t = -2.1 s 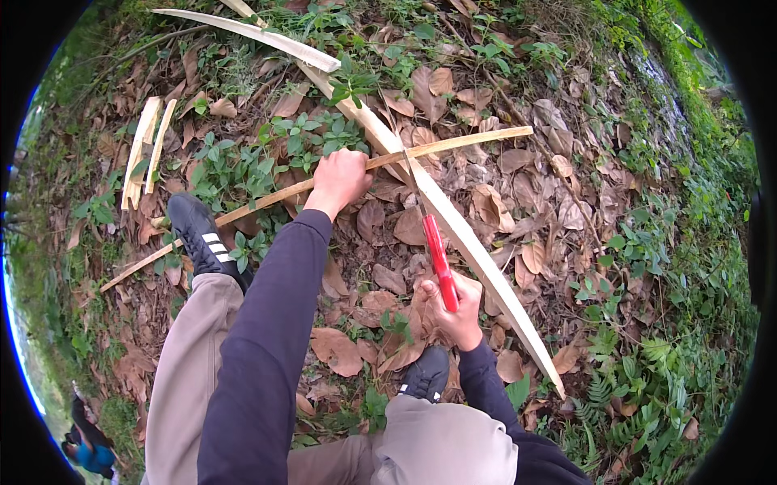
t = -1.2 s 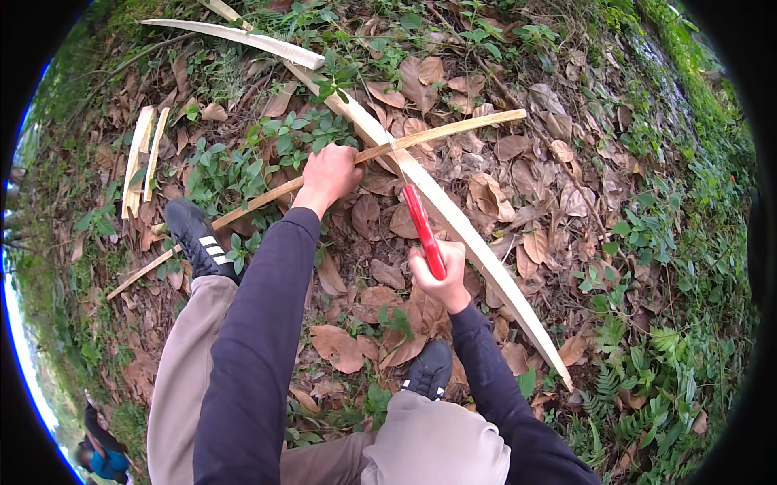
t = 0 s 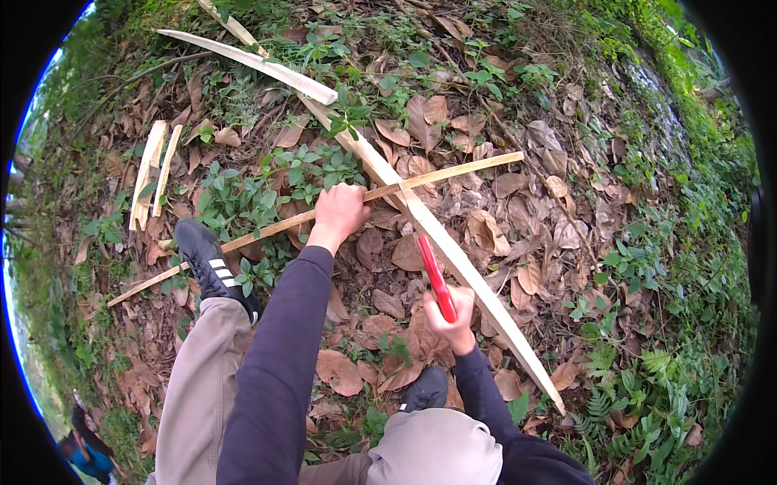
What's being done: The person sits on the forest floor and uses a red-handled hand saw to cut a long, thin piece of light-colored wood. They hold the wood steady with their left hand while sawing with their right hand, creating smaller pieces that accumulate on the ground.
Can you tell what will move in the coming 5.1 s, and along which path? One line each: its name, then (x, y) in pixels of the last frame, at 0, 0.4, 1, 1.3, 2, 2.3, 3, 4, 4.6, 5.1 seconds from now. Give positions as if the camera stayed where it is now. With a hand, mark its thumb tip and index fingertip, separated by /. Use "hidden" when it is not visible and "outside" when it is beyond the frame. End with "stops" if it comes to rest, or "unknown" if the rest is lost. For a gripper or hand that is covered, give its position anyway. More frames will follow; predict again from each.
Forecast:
red-handled hand saw: (425, 247) (434, 287) (428, 261) (432, 266) (422, 257) (418, 242) (422, 266) (434, 286) (400, 193) (420, 259)
left hand: (363, 205)/(359, 198) (363, 208)/(360, 200) (352, 200)/(348, 196) (357, 207)/(350, 204) (354, 200)/(344, 199) (357, 207)/(346, 205) (353, 210)/(344, 207) (356, 209)/(347, 204) (354, 209)/(346, 206) (348, 200)/(338, 200)
right hand: (428, 298)/(435, 305) (432, 329)/(437, 334) (430, 312)/(439, 322) (432, 321)/(437, 328) (424, 307)/(433, 314) (418, 293)/(428, 303) (422, 314)/(427, 318) (433, 333)/(435, 337) (402, 241)/(412, 253) (422, 313)/(431, 319)

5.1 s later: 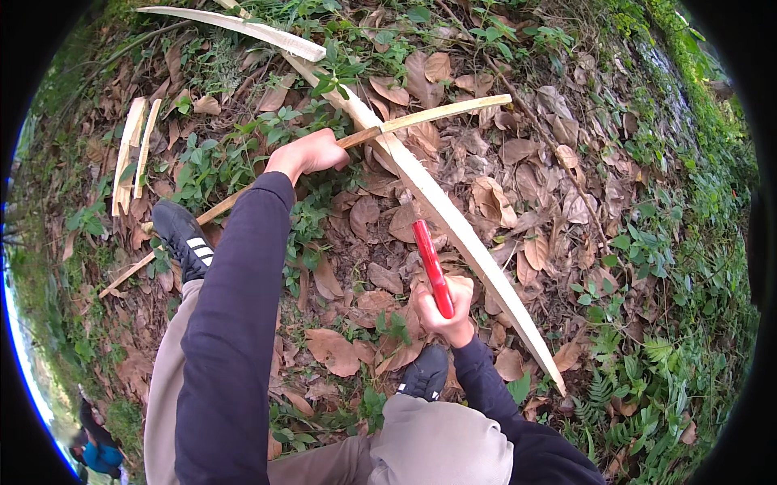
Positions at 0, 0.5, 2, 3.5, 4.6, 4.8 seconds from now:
red-handled hand saw: (421, 232) (418, 225) (432, 232) (527, 247) (530, 251) (526, 246)
long thin wood strip: (291, 169) (291, 176) (245, 201) (225, 212) stops
short light wood piece: hidden hidden (404, 134) (434, 137) (136, 149) (127, 150)
left hand: (341, 165)/(330, 165) (343, 178)/(335, 178) (345, 180)/(338, 176) (436, 135)/(440, 131) (138, 146)/(130, 149) (228, 171)/(221, 155)
right hand: (423, 292)/(433, 299) (423, 285)/(427, 290) (430, 293)/(441, 302) (507, 304)/(509, 316) (515, 301)/(514, 314) (512, 299)/(511, 314)

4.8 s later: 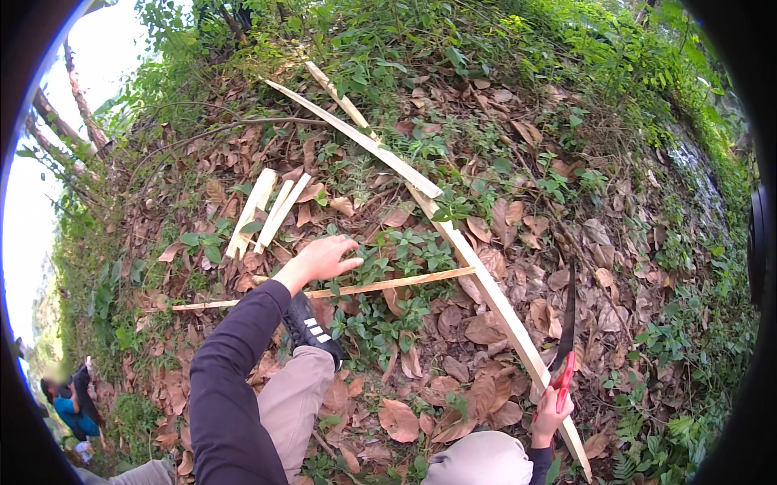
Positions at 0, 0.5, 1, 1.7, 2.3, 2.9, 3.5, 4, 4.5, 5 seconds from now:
red-handled hand saw: (566, 347) (547, 351) (548, 358) stops
long thin wood strip: (328, 292) (328, 292) (328, 292) (328, 292) (328, 292) (341, 290) (335, 286) (337, 287) (338, 287) (369, 283)
short light wood piece: (274, 213) (274, 213) (281, 207) (417, 263) (427, 276) (449, 267) (456, 268) (457, 269) (459, 269) (507, 262)
left hand: (357, 261)/(351, 247) (361, 274)/(352, 257) (278, 241)/(272, 230) (366, 270)/(374, 261) (377, 286)/(385, 272) (411, 282)/(411, 266) (421, 287)/(417, 268) (419, 286)/(418, 269) (418, 286)/(419, 270) (465, 277)/(462, 262)
right hand: (552, 388)/(550, 399) (528, 404)/(530, 411) stops

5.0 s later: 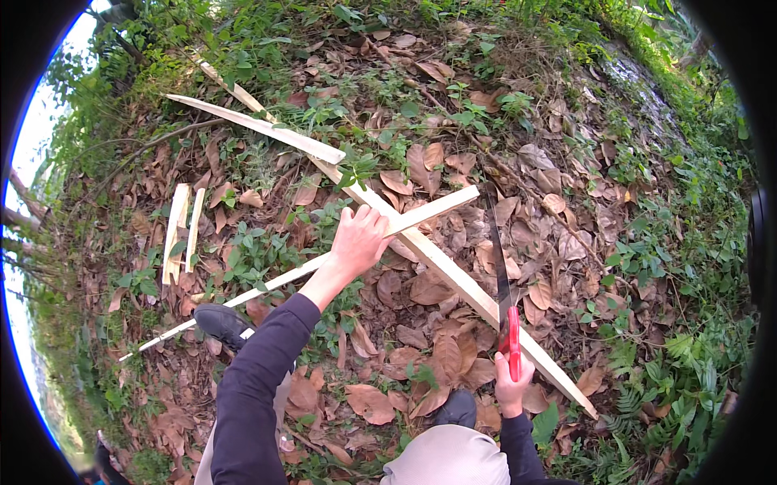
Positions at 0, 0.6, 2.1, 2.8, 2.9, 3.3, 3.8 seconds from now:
red-handled hand saw: (510, 309) (513, 311) (440, 318) (444, 323) (442, 316) (435, 296) (456, 342)
long thin wood strip: (301, 270) (316, 272) (321, 271) (323, 271) (324, 270) (324, 270) (330, 265)
short light wood piece: (421, 213) (443, 216) (459, 210) stops
left hand: (389, 240)/(382, 224) (402, 249)/(392, 218) (391, 252)/(375, 247) (393, 240)/(375, 249) stops
right hand: (498, 354)/(503, 368) (502, 359)/(506, 372) (443, 359)/(453, 368) (447, 362)/(456, 369) (444, 357)/(451, 363) (436, 339)/(447, 349) (458, 383)/(463, 386)

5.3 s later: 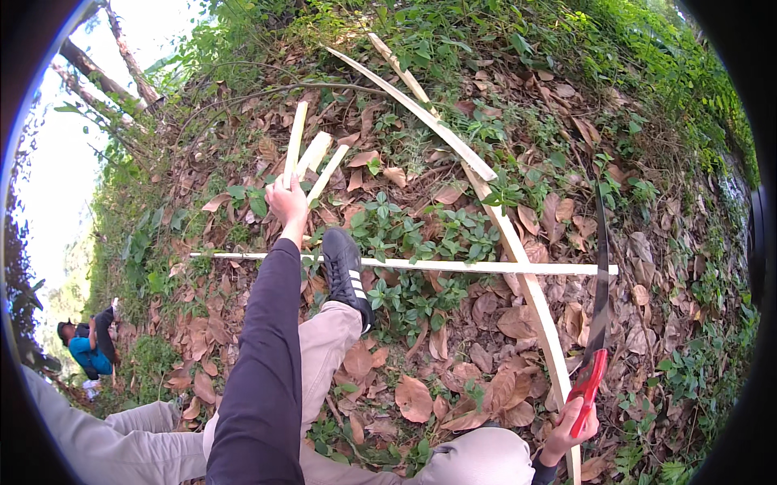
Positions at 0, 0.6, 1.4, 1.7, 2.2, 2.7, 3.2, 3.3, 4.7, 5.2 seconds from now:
red-handled hand saw: (596, 339) (561, 338) (532, 349) (537, 340) (540, 341) (541, 336) (528, 331) (528, 328) (523, 363) (525, 331)
long thin wood strip: (401, 264) (425, 266) (427, 271) (426, 267) (432, 269) (435, 268) stops
short light wood piece: (295, 144) (303, 179) stops
left hand: (296, 176)/(283, 176) (492, 254)/(480, 251) (504, 276)/(488, 271) (503, 277)/(496, 265) (516, 265)/(497, 271) (506, 258)/(492, 270) stops
right hand: (581, 397)/(570, 407) (536, 389)/(541, 406) (520, 379)/(520, 387) (525, 375)/(526, 385) (525, 378)/(527, 388) (526, 376)/(528, 386) (514, 367)/(515, 368) (515, 364)/(515, 366) (512, 387)/(510, 393) (501, 370)/(508, 383)

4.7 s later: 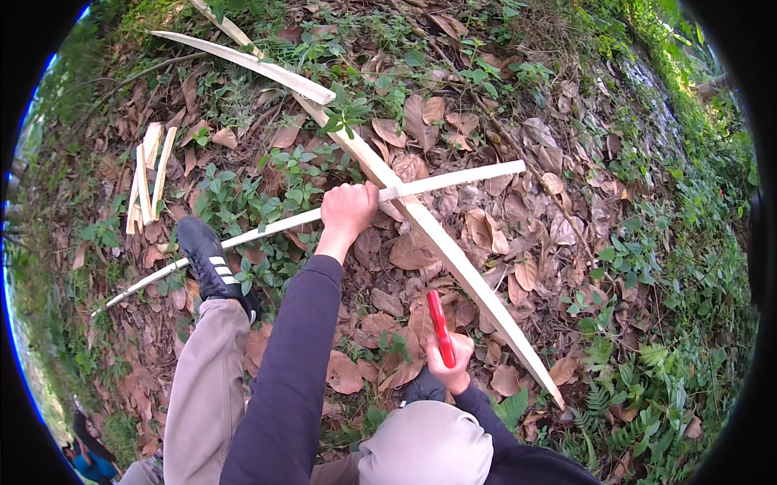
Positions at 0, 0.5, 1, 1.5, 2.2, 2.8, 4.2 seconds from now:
red-handled hand saw: (433, 299) (421, 265) (421, 243) (426, 290) (413, 224) (405, 198) (421, 246)
right hand: (431, 330)/(432, 337) (409, 318)/(424, 328) (418, 295)/(428, 310) (418, 327)/(430, 342) (412, 276)/(416, 285) (404, 254)/(411, 266) (421, 295)/(424, 301)

